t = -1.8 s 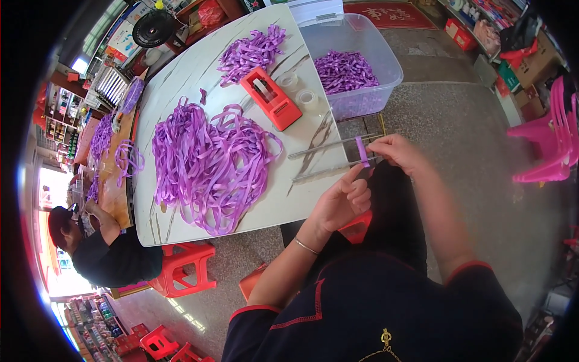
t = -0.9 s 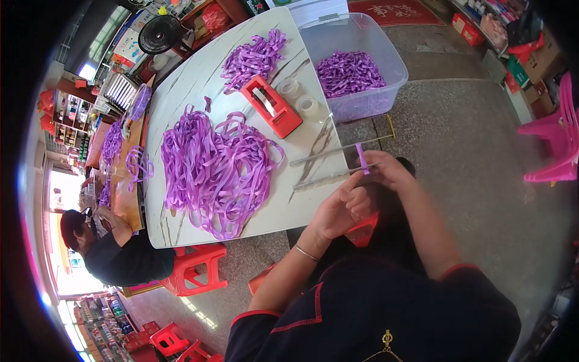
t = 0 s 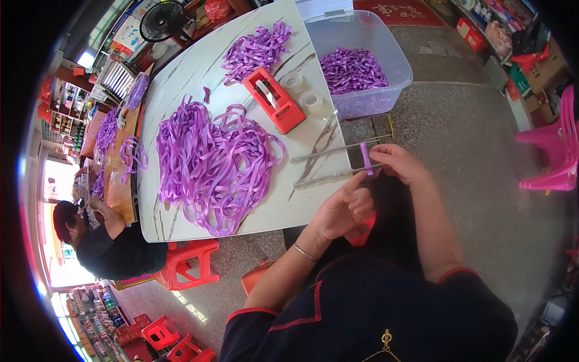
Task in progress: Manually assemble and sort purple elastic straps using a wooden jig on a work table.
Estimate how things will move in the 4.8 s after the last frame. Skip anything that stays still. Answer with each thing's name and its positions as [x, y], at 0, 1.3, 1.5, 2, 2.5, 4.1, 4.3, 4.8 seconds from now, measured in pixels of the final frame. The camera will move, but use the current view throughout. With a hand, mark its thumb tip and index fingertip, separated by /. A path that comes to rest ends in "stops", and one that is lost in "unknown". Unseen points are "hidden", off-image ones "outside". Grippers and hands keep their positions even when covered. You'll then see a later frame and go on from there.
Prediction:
purple elastic strap: [366, 158] [401, 173] [386, 190] [342, 185] hidden hidden hidden hidden
purple elastic strap: hidden hidden hidden hidden hidden [373, 174] [380, 162] [363, 175]
left hand: [356, 197]/[371, 171] [380, 197]/[382, 164] [378, 199]/[385, 173] [331, 195]/[333, 181] [223, 67]/[220, 66] [354, 183]/[354, 170] [353, 187]/[354, 158] [249, 188]/[244, 186]
right hand: [370, 155]/[369, 158] [406, 174]/[390, 156] [389, 191]/[371, 165] [349, 190]/[342, 177] [323, 197]/[321, 191] [404, 177]/[390, 181] [410, 168]/[399, 169] [434, 154]/[426, 156]

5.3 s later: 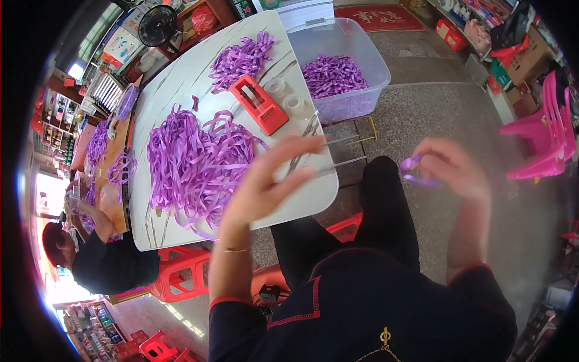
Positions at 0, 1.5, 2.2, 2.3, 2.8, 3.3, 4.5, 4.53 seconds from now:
purple elastic strap: [412, 169] [323, 160] [360, 178] [360, 179] [363, 217] [351, 225] [345, 206] [345, 207]
left hand: [308, 173]/[316, 145] [247, 155]/[262, 163] [293, 211]/[296, 220] [294, 211]/[296, 221] [313, 207]/[313, 227] [319, 206]/[314, 228] [335, 204]/[333, 220] [335, 204]/[333, 219]
right hand: [422, 159]/[414, 162] [392, 200]/[390, 195] [410, 174]/[424, 127] [408, 175]/[426, 126] [350, 207]/[349, 186] [357, 215]/[345, 215] [357, 209]/[354, 198] [357, 207]/[355, 198]

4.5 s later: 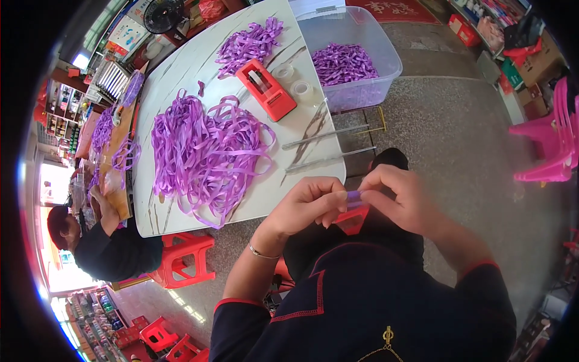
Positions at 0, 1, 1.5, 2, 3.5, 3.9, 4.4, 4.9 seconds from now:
purple elastic strap: [354, 197] [371, 206] [370, 138] [354, 143] [365, 198] [378, 199] [348, 89] [346, 120]
left hand: [343, 194]/[341, 210] [361, 208]/[361, 207] [340, 125]/[340, 120] [351, 128]/[345, 126] [348, 123]/[338, 122] [350, 124]/[340, 122] [346, 130]/[341, 129] [346, 123]/[341, 126]
right hand: [366, 198]/[365, 189] [379, 199]/[381, 211] [371, 136]/[366, 140] [357, 145]/[352, 147] [378, 273]/[380, 267] [398, 281]/[394, 269] [345, 30]/[328, 33] [333, 82]/[329, 88]

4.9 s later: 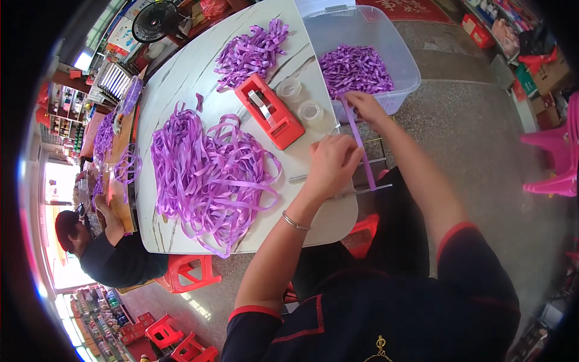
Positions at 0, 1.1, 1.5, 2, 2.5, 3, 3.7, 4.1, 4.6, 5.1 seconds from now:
purple elastic strap: [359, 143] [376, 195] [366, 157] [368, 174] [367, 175] [370, 175] [368, 175] [368, 179] stops
left hand: [360, 152]/[354, 155] [362, 161]/[357, 158] [352, 145]/[346, 150] [363, 159]/[358, 156] [362, 160]/[358, 158] [359, 197]/[369, 193] [347, 191]/[376, 194] [338, 190]/[374, 196] [341, 190]/[378, 196] [343, 190]/[373, 202]
right hand: [345, 95]/[340, 101] [403, 226]/[393, 229] [365, 119]/[354, 125] [367, 159]/[364, 163] [369, 188]/[368, 184] [371, 190]/[367, 193] [372, 190]/[369, 193] [383, 193]/[390, 214] [278, 109]/[285, 108] [273, 119]/[279, 124]

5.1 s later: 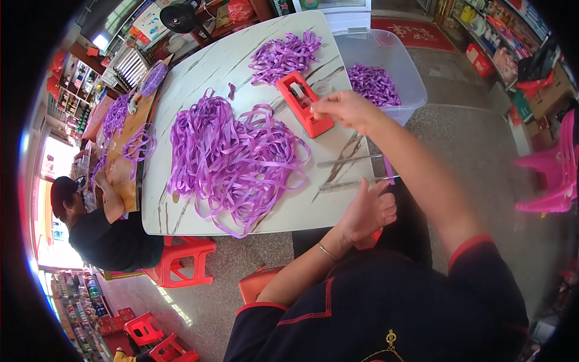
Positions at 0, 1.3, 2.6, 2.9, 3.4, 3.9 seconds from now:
right hand: [314, 107]/[316, 114] [389, 167]/[393, 164] [390, 161]/[387, 167] [378, 170]/[367, 168] [383, 169]/[379, 172] [401, 158]/[389, 168]

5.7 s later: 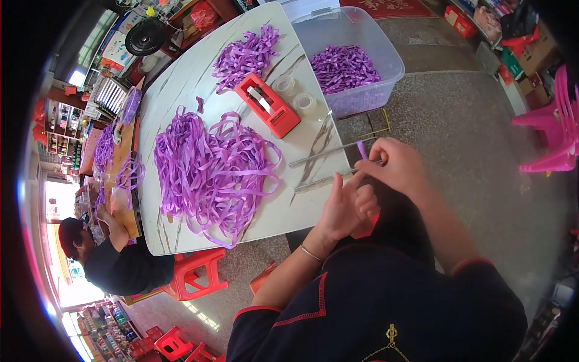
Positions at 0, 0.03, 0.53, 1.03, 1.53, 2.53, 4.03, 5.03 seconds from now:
purple elastic strap: [363, 151] [363, 152] [365, 157] [365, 158] [364, 157] [386, 189] hidden hidden
left hand: [337, 170]/[373, 170] [337, 170]/[374, 170] [338, 170]/[375, 170] [336, 171]/[372, 171] [336, 171]/[376, 169] [370, 193]/[376, 178] [222, 73]/[221, 72] [279, 318]/[278, 301]
right hand: [361, 161]/[379, 160] [362, 161]/[378, 159] [371, 153]/[373, 156] [363, 156]/[361, 160] [362, 157]/[352, 160] [386, 186]/[378, 207] [315, 207]/[311, 195] [316, 205]/[315, 201]

